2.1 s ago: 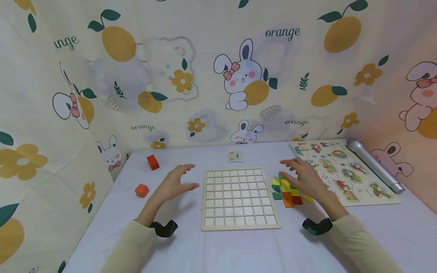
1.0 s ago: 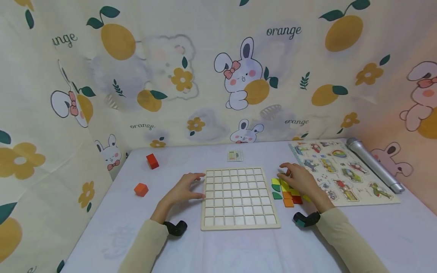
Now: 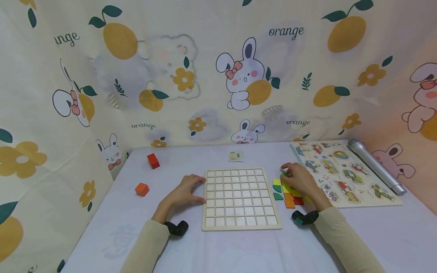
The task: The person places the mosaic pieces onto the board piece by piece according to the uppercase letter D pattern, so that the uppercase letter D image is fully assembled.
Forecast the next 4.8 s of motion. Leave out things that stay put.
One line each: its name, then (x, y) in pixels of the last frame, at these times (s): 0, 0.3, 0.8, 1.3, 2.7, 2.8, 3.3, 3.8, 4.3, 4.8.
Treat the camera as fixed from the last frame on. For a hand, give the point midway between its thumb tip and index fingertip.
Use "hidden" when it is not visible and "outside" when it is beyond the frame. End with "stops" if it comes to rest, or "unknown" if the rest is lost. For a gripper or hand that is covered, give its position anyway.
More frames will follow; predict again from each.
light green square tile: (284, 176) (284, 175) (283, 176) (261, 169) (218, 180) stops
right hand: (285, 173) (287, 174) (286, 175) (263, 169) (221, 179) (221, 180) (230, 176) (268, 176) (293, 176) (297, 184)

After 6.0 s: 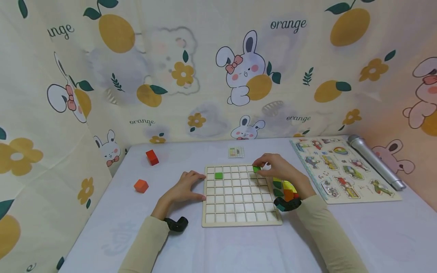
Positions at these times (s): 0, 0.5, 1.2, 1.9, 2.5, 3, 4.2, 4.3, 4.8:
light green square tile: (257, 169) (231, 170) (227, 174) stops
yellow square tile: (287, 179) (287, 179) (287, 179) (287, 179) (287, 179) (287, 179) (242, 167) (238, 170) (235, 175)
right hand: (259, 169) (234, 170) (230, 175) (243, 167) (280, 169) (287, 177) (245, 168) (241, 170) (238, 174)

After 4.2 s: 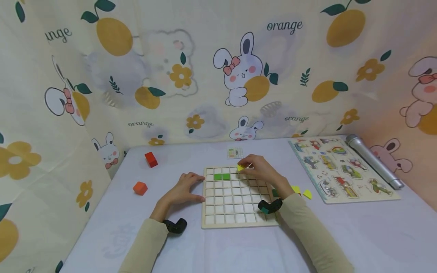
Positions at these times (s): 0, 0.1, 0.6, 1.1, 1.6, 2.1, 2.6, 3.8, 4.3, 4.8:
yellow square tile: (240, 168) (237, 171) (234, 176) stops
dark green quarter-circle tile: (277, 185) (277, 185) (277, 185) (277, 185) (277, 185) (275, 184) (278, 182) (243, 182) stops
right hand: (244, 169) (240, 171) (237, 175) (238, 174) (267, 175) (281, 184) (281, 181) (248, 184) (249, 182) (272, 180)

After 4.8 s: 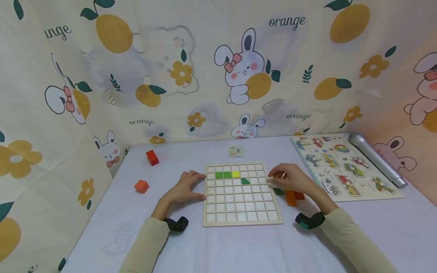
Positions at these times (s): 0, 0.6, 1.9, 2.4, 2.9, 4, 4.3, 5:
red square tile: (299, 196) (299, 194) (278, 186) (249, 188) stops
dark green quarter-circle tile: (279, 192) (279, 192) (279, 192) (279, 192) (279, 192) (279, 192) (278, 191) (270, 188)
right hand: (274, 179) (299, 193) (281, 185) (253, 188) (251, 190) (275, 183) (280, 191) (275, 188)

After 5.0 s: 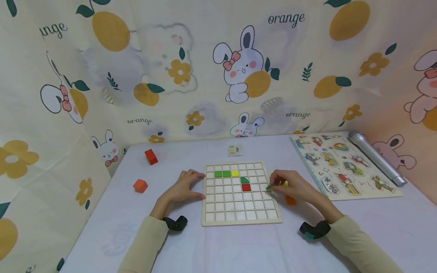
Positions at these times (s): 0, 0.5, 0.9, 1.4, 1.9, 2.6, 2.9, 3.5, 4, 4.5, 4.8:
dark green quarter-circle tile: (270, 187) (249, 196) stops
yellow quarter-circle tile: (310, 191) (310, 191) (310, 191) (310, 191) (310, 191) (310, 191) (310, 191) (309, 191) (309, 190) (293, 185) (266, 188)
right hand: (275, 187) (254, 196) (254, 199) (252, 197) (256, 185) (290, 175) (304, 182) (312, 191) (311, 192) (296, 186) (268, 189)

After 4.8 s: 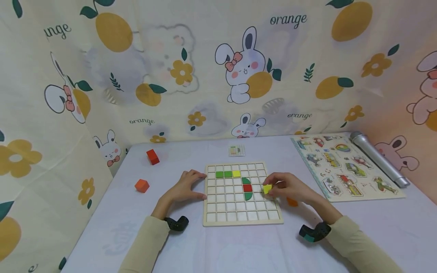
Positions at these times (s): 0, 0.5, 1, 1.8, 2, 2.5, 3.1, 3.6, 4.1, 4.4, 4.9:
yellow quarter-circle tile: (267, 189) (242, 202) (241, 206) stops
orange square tile: (291, 193) (291, 193) (291, 193) (291, 193) (291, 193) (291, 194) (291, 192) (289, 190) (271, 188) (249, 195) (232, 206)
right hand: (270, 189) (245, 202) (244, 205) (249, 197) (262, 189) (292, 187) (289, 191) (291, 190) (274, 188) (251, 194) (234, 206)

